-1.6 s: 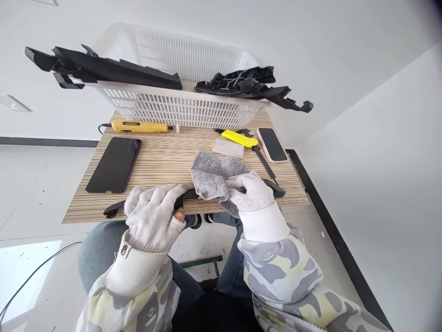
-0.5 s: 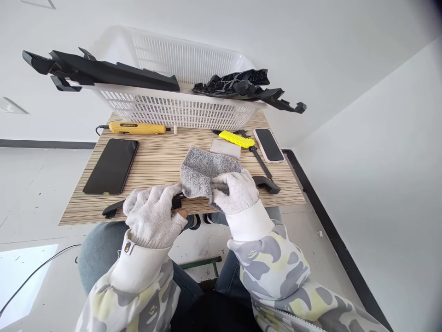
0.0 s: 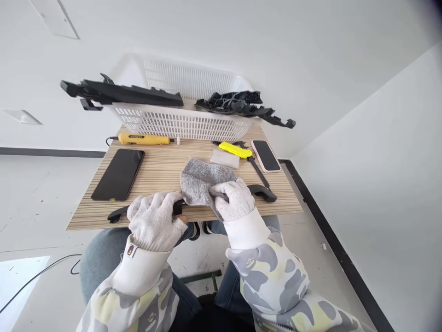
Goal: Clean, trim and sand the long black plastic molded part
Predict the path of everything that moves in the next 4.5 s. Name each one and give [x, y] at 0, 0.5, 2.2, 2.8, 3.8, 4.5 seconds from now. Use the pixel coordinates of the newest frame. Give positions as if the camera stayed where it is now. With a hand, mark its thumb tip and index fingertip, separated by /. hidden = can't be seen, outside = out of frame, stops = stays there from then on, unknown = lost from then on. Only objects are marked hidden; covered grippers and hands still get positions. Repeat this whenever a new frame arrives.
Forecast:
long black plastic molded part: [183, 203] [185, 201] [124, 186] [195, 196] [199, 195] [195, 184]
gray cleaning cloth: [204, 183] [211, 170] [215, 169] stops
black caliper: [254, 165] [254, 165] [254, 165] [251, 165] [252, 159] [225, 191]
left hand: [178, 214]/[180, 198] [173, 216]/[179, 199] [182, 225]/[172, 202] [194, 213]/[209, 220] [207, 213]/[220, 196] [208, 201]/[209, 200]
right hand: [217, 198]/[209, 194] [222, 159]/[219, 139] [181, 237]/[189, 216] [258, 173]/[258, 166] [253, 178]/[257, 184] [224, 227]/[219, 230]

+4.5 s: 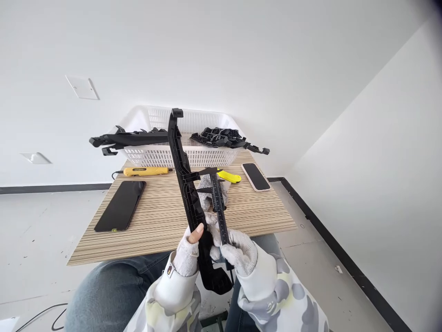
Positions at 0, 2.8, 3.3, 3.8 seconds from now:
long black plastic molded part: [193, 207] [188, 209] [186, 208] [184, 207]
black caliper: [220, 212] [213, 200] [216, 197] [216, 195]
left hand: [205, 223]/[207, 223] [192, 214]/[201, 214] unknown
right hand: [221, 246]/[217, 252] [218, 213]/[220, 211] [214, 221]/[220, 215] [218, 216]/[221, 212]

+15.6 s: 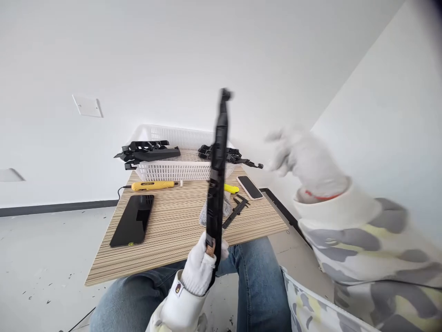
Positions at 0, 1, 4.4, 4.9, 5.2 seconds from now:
black caliper: [235, 212] [239, 207] [241, 134] [235, 153] [233, 155]
right hand: [289, 118]/[266, 132] [243, 216]/[244, 220] [244, 126]/[246, 144] [245, 144]/[240, 146] [241, 146]/[239, 145]

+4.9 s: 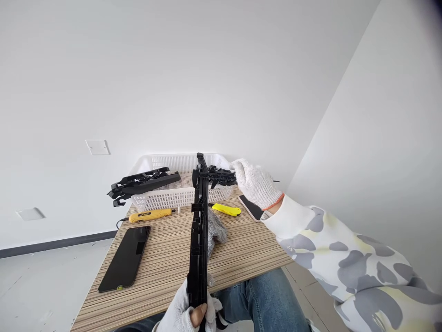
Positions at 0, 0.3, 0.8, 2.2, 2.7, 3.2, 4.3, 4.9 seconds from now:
long black plastic molded part: [199, 235] [199, 236] [198, 236] [199, 236] [199, 235] [198, 236] [201, 225] [202, 230]
black caliper: [224, 176] [222, 178] [222, 179] [222, 207] [222, 208] [229, 199] [224, 202] [222, 212]
left hand: [204, 304]/[202, 285] [204, 304]/[202, 282] [201, 305]/[200, 280] [206, 300]/[215, 283] [207, 301]/[213, 284] [207, 298]/[215, 281] [207, 281]/[197, 251] [207, 279]/[197, 254]
right hand: [234, 165]/[233, 167] [230, 168]/[230, 166] [231, 167]/[231, 167] [235, 194]/[228, 186] [228, 195]/[231, 187] [241, 183]/[237, 183] [218, 209]/[223, 193] [223, 213]/[224, 195]

